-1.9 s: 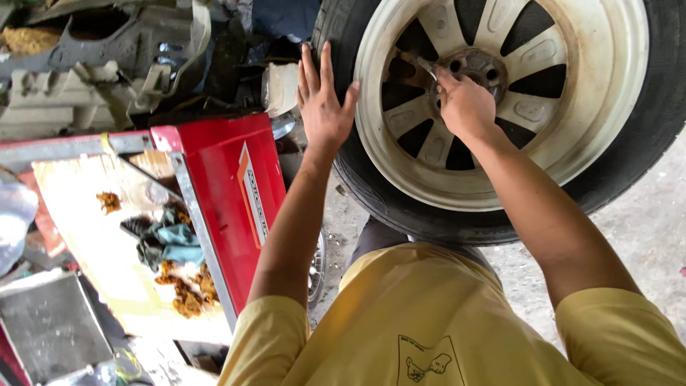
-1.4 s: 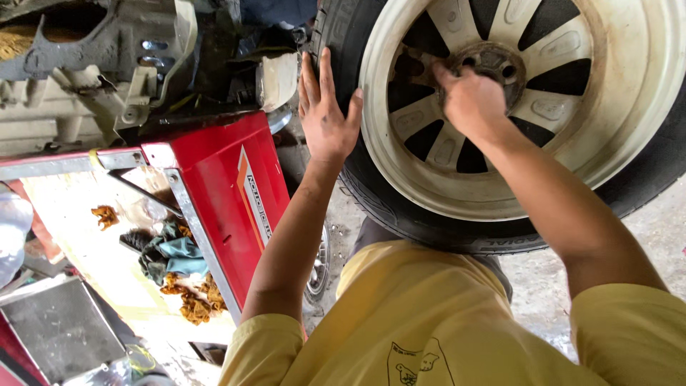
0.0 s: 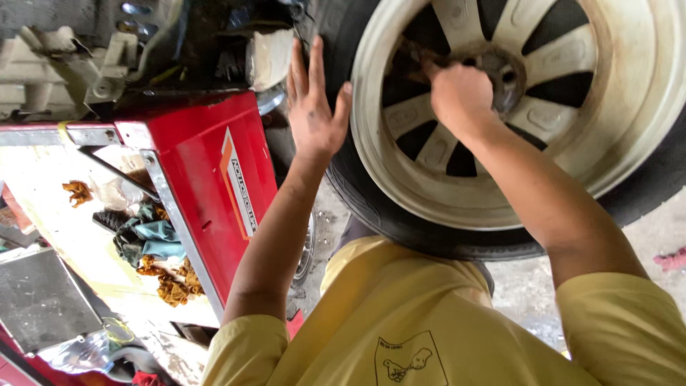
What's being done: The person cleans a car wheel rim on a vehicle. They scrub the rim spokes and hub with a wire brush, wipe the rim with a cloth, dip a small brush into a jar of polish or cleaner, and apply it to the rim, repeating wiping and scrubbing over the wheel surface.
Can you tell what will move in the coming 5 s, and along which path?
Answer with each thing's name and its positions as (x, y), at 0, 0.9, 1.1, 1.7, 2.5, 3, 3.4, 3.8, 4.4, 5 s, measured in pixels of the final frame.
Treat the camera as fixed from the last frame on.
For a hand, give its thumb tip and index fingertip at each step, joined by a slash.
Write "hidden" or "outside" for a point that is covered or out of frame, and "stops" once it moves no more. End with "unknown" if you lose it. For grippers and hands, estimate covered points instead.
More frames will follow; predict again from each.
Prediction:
slim metal hand tool: (422, 59) (431, 56) (431, 55) (433, 55) (432, 40) (434, 41) (444, 49) (428, 38) stops
right hand: (450, 91)/(429, 60) (451, 62)/(460, 73) (451, 60)/(457, 67) (448, 63)/(451, 67) (463, 44)/(466, 52) (439, 42)/(459, 41) (443, 50)/(468, 47) (449, 37)/(464, 39) (450, 33)/(469, 35) (443, 36)/(456, 36)

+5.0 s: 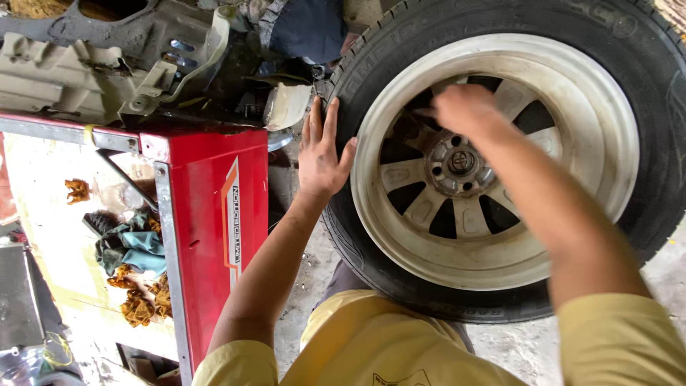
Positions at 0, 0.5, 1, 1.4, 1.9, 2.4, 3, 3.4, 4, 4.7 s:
slim metal hand tool: (427, 113) (438, 124) (430, 117) (447, 127) (432, 117) (458, 113) (425, 149) (402, 150) (419, 152) (413, 150)
right hand: (441, 115)/(452, 118) (442, 122)/(452, 124) (453, 118)/(459, 124) (457, 125)/(464, 132) (454, 120)/(460, 129) (464, 122)/(469, 114) (427, 175)/(424, 140) (412, 168)/(406, 144) (414, 171)/(421, 147) (416, 146)/(416, 150)

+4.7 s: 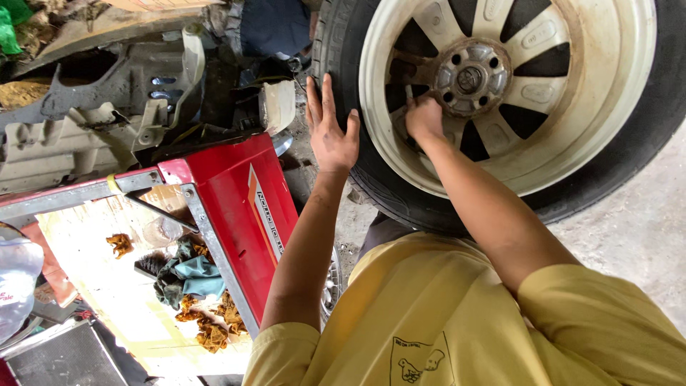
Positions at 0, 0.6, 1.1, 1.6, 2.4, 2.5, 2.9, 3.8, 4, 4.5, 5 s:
slim metal hand tool: (411, 99) (400, 99) (429, 92) (423, 89) (419, 90) (415, 91) (426, 90) (426, 92) (428, 89) (421, 92) (409, 91)
right hand: (413, 93)/(413, 98) (402, 99)/(403, 104) (434, 101)/(425, 88) (441, 103)/(435, 100) (441, 104)/(424, 93) (438, 103)/(417, 92) (440, 103)/(423, 92) (437, 105)/(416, 94) (440, 103)/(419, 94) (435, 106)/(415, 93) (433, 109)/(409, 91)

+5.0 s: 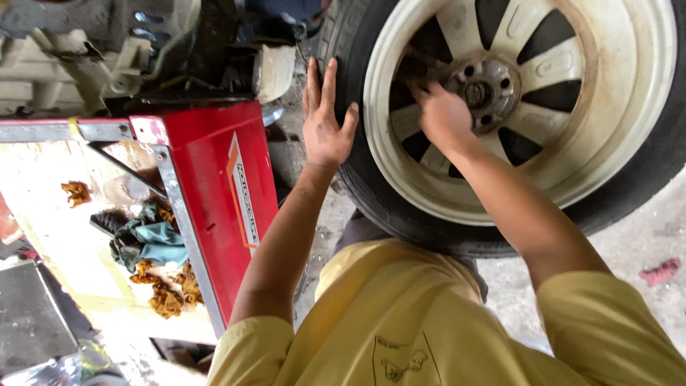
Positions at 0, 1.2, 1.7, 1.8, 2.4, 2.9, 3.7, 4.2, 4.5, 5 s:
slim metal hand tool: (415, 89) (402, 93) (413, 98) (402, 102) (405, 101) (399, 96) (407, 98) (418, 103) (422, 103) (412, 98)
right hand: (434, 113)/(415, 89) (405, 113)/(404, 86) (412, 103)/(411, 80) (408, 102)/(407, 81) (407, 102)/(402, 102) (404, 101)/(402, 99) (406, 104)/(404, 101) (412, 106)/(409, 106) (418, 108)/(413, 106) (411, 100)/(405, 101)

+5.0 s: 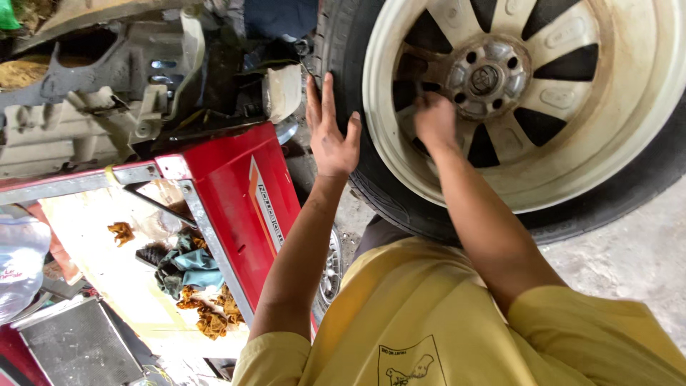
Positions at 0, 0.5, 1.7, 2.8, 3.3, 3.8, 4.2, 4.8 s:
slim metal hand tool: (419, 93) (409, 94) (447, 69) (458, 74) (452, 77) (451, 66) (455, 60) (475, 77)
left hand: (354, 116)/(326, 75) (358, 113)/(329, 71) (377, 103)/(346, 62) (374, 110)/(344, 67) (376, 107)/(345, 66) (376, 107)/(345, 66) (373, 108)/(343, 67) (376, 97)/(345, 57)
right hand: (418, 96)/(412, 98) (420, 105)/(415, 93) (475, 79)/(460, 60) (466, 94)/(455, 76) (467, 92)/(457, 71) (473, 82)/(457, 58) (477, 75)/(458, 53) (491, 76)/(485, 56)

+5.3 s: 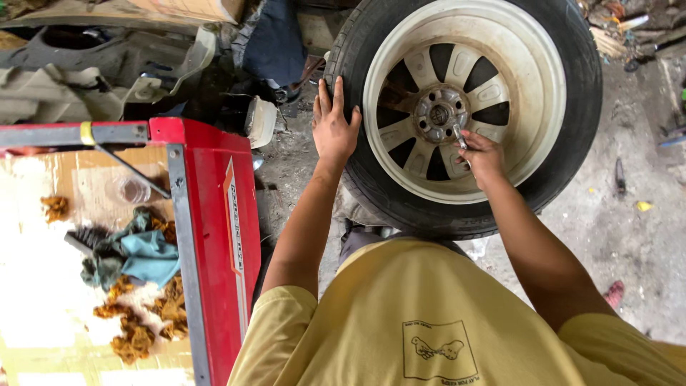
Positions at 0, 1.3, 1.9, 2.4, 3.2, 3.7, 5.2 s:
slim metal hand tool: (462, 144) (328, 143) (169, 265) (166, 283) stops
dirty grey-green cloth: (106, 255) (106, 255) (106, 255) (120, 251) (125, 250) (147, 247) (454, 136)
left hand: (357, 111)/(338, 77) (234, 236)/(221, 226) (165, 306)/(156, 299) (161, 310)/(154, 303) (145, 307)/(136, 297) (147, 302)/(138, 293) (284, 180)/(272, 154)
right hand: (458, 148)/(458, 126) (349, 137)/(334, 122) (212, 221)/(201, 223) (178, 242)/(156, 231) (150, 187)/(154, 189) (183, 183)/(184, 186) (516, 94)/(501, 90)

